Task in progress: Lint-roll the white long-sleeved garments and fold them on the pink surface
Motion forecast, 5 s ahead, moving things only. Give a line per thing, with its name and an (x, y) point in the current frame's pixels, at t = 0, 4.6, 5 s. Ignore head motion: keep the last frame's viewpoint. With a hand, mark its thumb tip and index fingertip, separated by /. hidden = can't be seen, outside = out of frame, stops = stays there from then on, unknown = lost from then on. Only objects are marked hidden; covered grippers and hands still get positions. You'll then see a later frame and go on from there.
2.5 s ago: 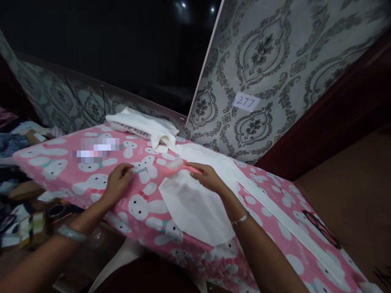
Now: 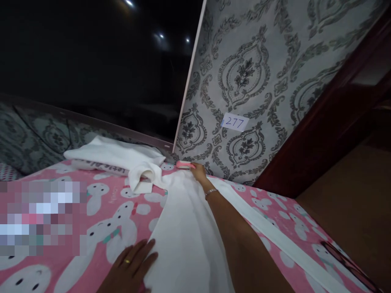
pink lint roller: (185, 164) (249, 217) (262, 231)
right hand: (192, 168)/(190, 163) (270, 229)/(258, 212) (283, 238)/(266, 224)

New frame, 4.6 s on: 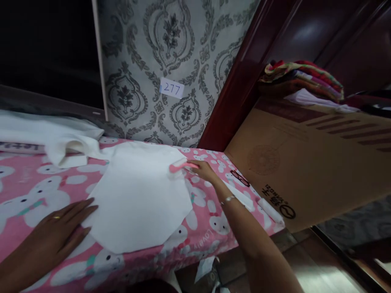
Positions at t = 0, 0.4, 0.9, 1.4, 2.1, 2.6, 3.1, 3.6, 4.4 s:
pink lint roller: (180, 166) (189, 173) (168, 175) (172, 189) (165, 195) (186, 218) (120, 224) (167, 208) (166, 191)
right hand: (192, 170)/(187, 162) (200, 173)/(192, 168) (180, 178)/(172, 171) (190, 189)/(180, 181) (183, 201)/(174, 188) (205, 225)/(193, 213) (144, 224)/(130, 216) (183, 214)/(176, 200) (174, 203)/(176, 191)

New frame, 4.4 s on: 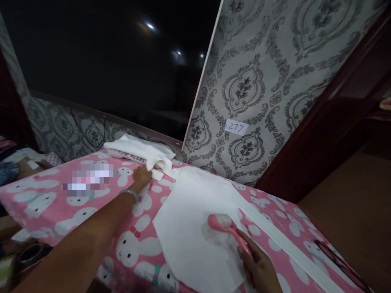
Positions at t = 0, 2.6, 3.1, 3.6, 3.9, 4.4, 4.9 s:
pink lint roller: (225, 225) (175, 166) (209, 183) (189, 185) (202, 207) (222, 225) (240, 269)
left hand: (153, 171)/(149, 170) (112, 190)/(116, 188) (114, 188)/(117, 185) (146, 200)/(150, 196) (161, 210)/(163, 206) (164, 209)/(161, 211) (163, 210)/(160, 213)
right hand: (236, 245)/(235, 230) (182, 171)/(180, 167) (218, 191)/(216, 182) (197, 191)/(195, 182) (215, 217)/(208, 205) (237, 240)/(230, 221) (265, 291)/(248, 263)

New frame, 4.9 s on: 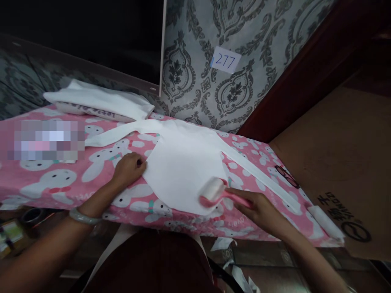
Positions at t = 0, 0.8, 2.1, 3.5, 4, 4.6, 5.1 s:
pink lint roller: (217, 193) (156, 177) (242, 197) hidden (202, 170) (174, 129) (224, 187)
left hand: (145, 164)/(142, 166) (131, 153)/(132, 156) (151, 166)/(153, 160) (147, 173)/(154, 164) (148, 168)/(153, 161) stops
right hand: (234, 201)/(224, 188) (174, 176)/(161, 169) (258, 207)/(249, 192) unknown

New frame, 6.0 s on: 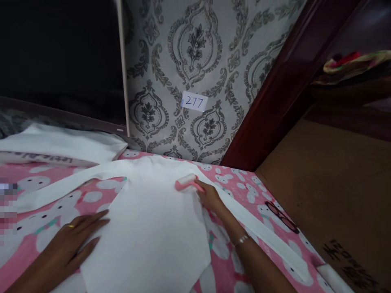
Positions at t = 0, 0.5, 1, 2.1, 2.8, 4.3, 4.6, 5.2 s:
pink lint roller: (188, 183) (149, 196) (150, 206) (168, 252) (83, 261) (211, 229) stops
white long-sleeved top: (153, 221) (153, 221) (153, 221) (153, 221) (153, 221) (156, 217) (157, 213) (162, 215)
left hand: (95, 242)/(109, 222) (91, 239)/(101, 231) (86, 240)/(86, 242) (89, 243)/(84, 245) (57, 232)/(62, 222) unknown
right hand: (199, 192)/(193, 180) (168, 206)/(161, 193) (163, 218)/(158, 202) (185, 267)/(177, 243) (117, 266)/(113, 233) (203, 176)/(204, 172) (199, 171)/(199, 170) (214, 178)/(213, 174)

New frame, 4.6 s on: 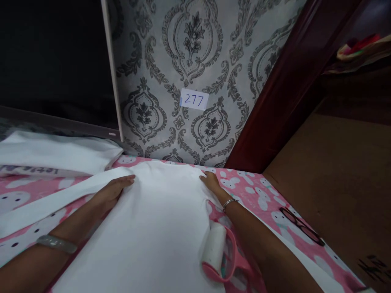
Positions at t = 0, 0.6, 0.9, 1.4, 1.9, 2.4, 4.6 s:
pink lint roller: (221, 254) (221, 254) (221, 254) (291, 245) (311, 255) (289, 251) (133, 190)
white long-sleeved top: (158, 228) (162, 232) (166, 236) (168, 229) (181, 239) (182, 255) hidden
left hand: (135, 180)/(136, 176) (142, 183)/(142, 175) (161, 252)/(168, 243) (224, 288)/(221, 261) (261, 281)/(253, 264) (134, 267)/(134, 256) unknown
right hand: (202, 175)/(203, 174) (221, 183)/(219, 179) (241, 248)/(237, 235) (288, 252)/(288, 266) (293, 261)/(295, 269) (274, 261)/(273, 264) (146, 178)/(159, 181)

